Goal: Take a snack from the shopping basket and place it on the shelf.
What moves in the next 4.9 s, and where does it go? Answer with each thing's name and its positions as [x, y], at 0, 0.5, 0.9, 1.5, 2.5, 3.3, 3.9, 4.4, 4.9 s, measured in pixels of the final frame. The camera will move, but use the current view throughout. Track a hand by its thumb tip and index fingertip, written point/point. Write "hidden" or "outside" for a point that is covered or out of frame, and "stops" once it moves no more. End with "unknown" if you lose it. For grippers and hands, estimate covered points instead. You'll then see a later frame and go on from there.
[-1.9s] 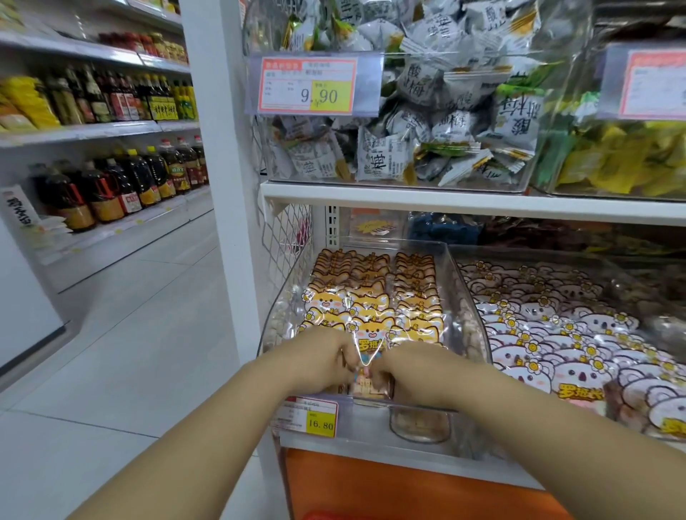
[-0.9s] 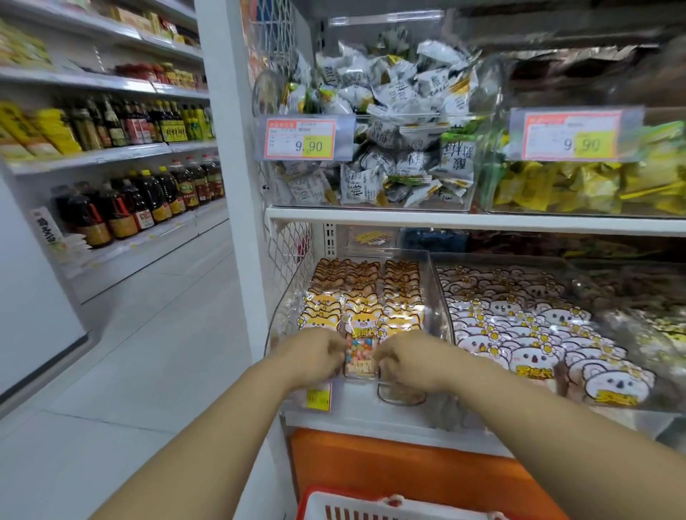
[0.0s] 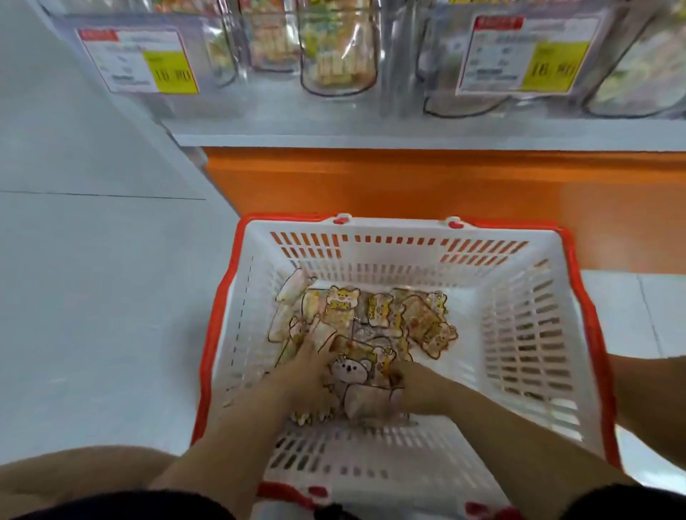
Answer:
pink marshmallow pouch: hidden hidden [340, 347] [349, 292] [420, 116] outside outside outside outside
white koala candy pouch: [373, 402] [375, 407] [405, 355] [464, 280] outside [547, 7] outside outside outside
left hand: [336, 400]/[336, 354] [316, 379]/[319, 370] [333, 322]/[326, 331] [314, 246]/[311, 266] outside outside outside [615, 56]/outside outside
right hand: [380, 413]/[393, 398] [404, 415]/[386, 398] [439, 341]/[429, 348] [500, 230]/[486, 252] outside outside outside outside outside

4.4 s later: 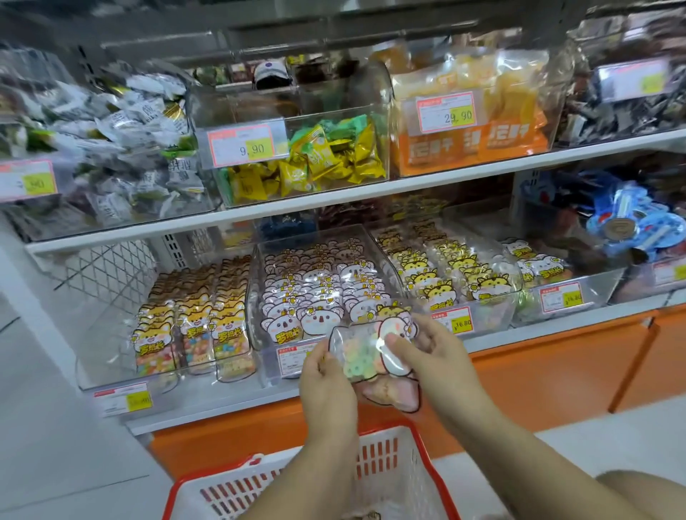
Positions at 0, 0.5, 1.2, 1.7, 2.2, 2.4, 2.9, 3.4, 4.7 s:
pink marshmallow pouch: [391, 390] [381, 417] [332, 351] [335, 290] [330, 292] [330, 292] [339, 288] [343, 328] [537, 272]
white koala candy pouch: [371, 350] [356, 376] [252, 303] [276, 298] [285, 323] [292, 325] stops
left hand: [329, 355]/[328, 333] [364, 399]/[358, 341] [257, 288]/[258, 286] [277, 290]/[267, 280] [276, 317]/[281, 298] [302, 306]/[310, 263] [319, 301]/[317, 264] [326, 331]/[309, 310] [446, 298]/[445, 304]
right hand: [385, 345]/[394, 321] [362, 345]/[353, 358] [303, 308]/[323, 322] [313, 242]/[328, 260] [309, 249]/[324, 263] [310, 244]/[323, 261] [326, 239]/[319, 252] [324, 285]/[339, 298] [583, 235]/[578, 242]

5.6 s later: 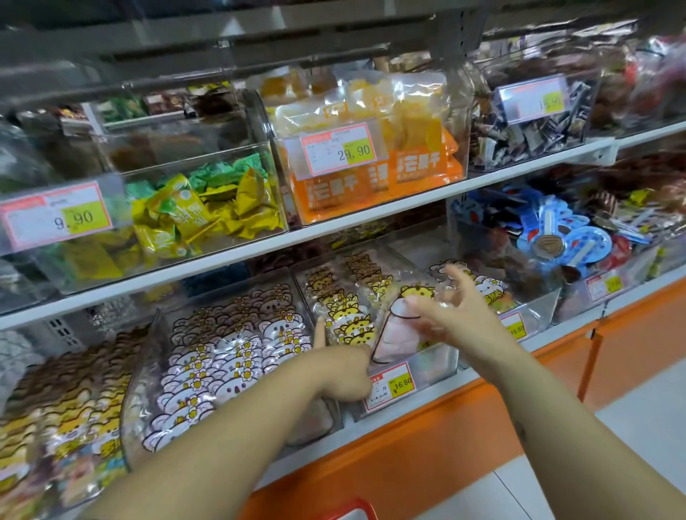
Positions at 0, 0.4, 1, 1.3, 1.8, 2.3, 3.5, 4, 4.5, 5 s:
pink marshmallow pouch: [401, 327] [380, 341] [372, 342] [366, 321] [371, 331] [370, 346] [380, 362] stops
left hand: [361, 373]/[359, 362] [357, 343]/[358, 314] [356, 322]/[359, 314] [382, 294]/[364, 278] [375, 330]/[378, 297] [364, 337]/[360, 309] outside outside outside outside
right hand: [399, 302]/[428, 273] [390, 357]/[412, 346] [378, 324]/[388, 319] [377, 278]/[391, 293] [378, 336]/[388, 293] [390, 352]/[394, 342] outside outside outside outside

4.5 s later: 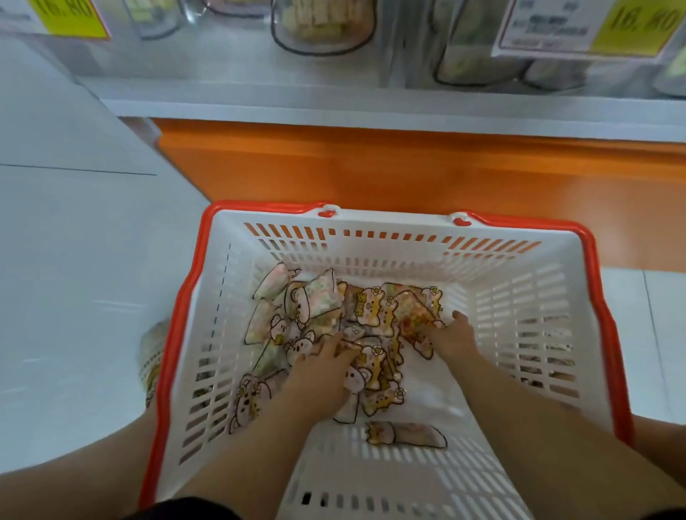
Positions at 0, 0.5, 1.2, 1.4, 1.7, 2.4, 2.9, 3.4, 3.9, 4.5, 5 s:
bunch of orange hamster candy pouches: [415, 316] [397, 319] [463, 336] [453, 330] [449, 267] [437, 215] [438, 259] [463, 293] [352, 103] outside outside
left hand: [348, 388]/[356, 348] [351, 372]/[354, 340] [384, 336]/[375, 282] [421, 341]/[398, 263] [409, 342]/[379, 295] [228, 223]/[237, 176] [394, 333]/[384, 263] [393, 292]/[384, 248] [340, 136]/[329, 38] outside outside
right hand: [413, 330]/[451, 318] [382, 329]/[408, 336] [474, 326]/[528, 316] [483, 315]/[568, 303] [527, 224]/[654, 229] outside/[666, 283] [584, 235]/[577, 224] [540, 230]/[559, 192] unknown

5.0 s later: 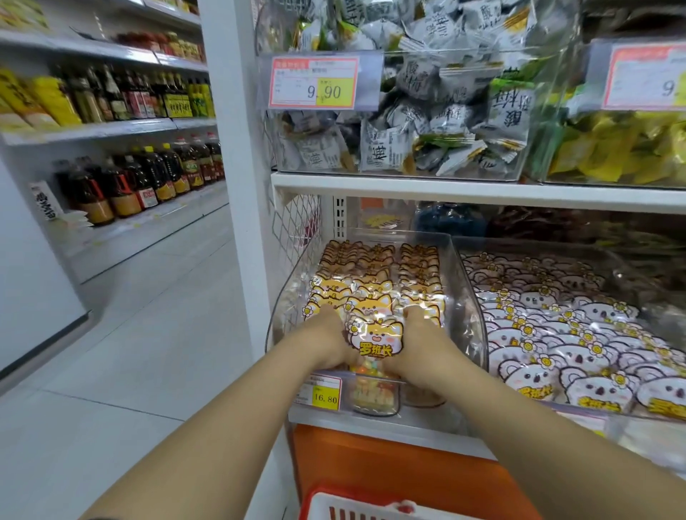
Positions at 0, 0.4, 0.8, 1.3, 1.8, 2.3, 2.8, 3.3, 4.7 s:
bunch of orange hamster candy pouches: [374, 359] [375, 361] [366, 360] [372, 359] [371, 353] [359, 343] stops
left hand: [362, 366]/[332, 331] [362, 364]/[343, 361] [372, 371]/[342, 344] [358, 371]/[328, 320] [356, 369]/[339, 346] [368, 355]/[366, 325] outside outside outside
right hand: [376, 366]/[402, 321] [382, 371]/[404, 338] [375, 373]/[394, 370] [374, 368]/[398, 368] [387, 377]/[400, 360] [400, 389]/[396, 363] outside outside outside

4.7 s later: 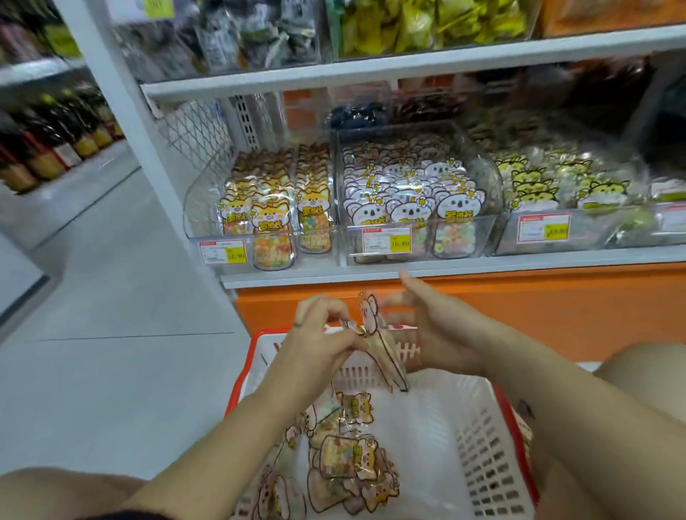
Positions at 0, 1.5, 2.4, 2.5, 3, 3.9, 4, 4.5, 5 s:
white koala candy pouch: [370, 348] [382, 160] [375, 214] [381, 214] [372, 221] stops
white koala candy pouch: [384, 343] [473, 155] [450, 228] [449, 231] [450, 229] [460, 219] stops
left hand: [357, 348]/[362, 345] [374, 169]/[364, 132] [365, 218]/[368, 204] [372, 223]/[372, 212] [355, 221]/[358, 216] [372, 223]/[364, 213] [372, 225]/[364, 212] [363, 245]/[370, 234] [304, 437]/[313, 436]
right hand: [393, 282]/[373, 310] [466, 157]/[487, 157] [467, 211]/[452, 208] [466, 211]/[451, 210] [460, 216]/[456, 217] [397, 237]/[398, 197] [395, 241]/[392, 192] [406, 279]/[391, 253] [392, 448]/[391, 439]

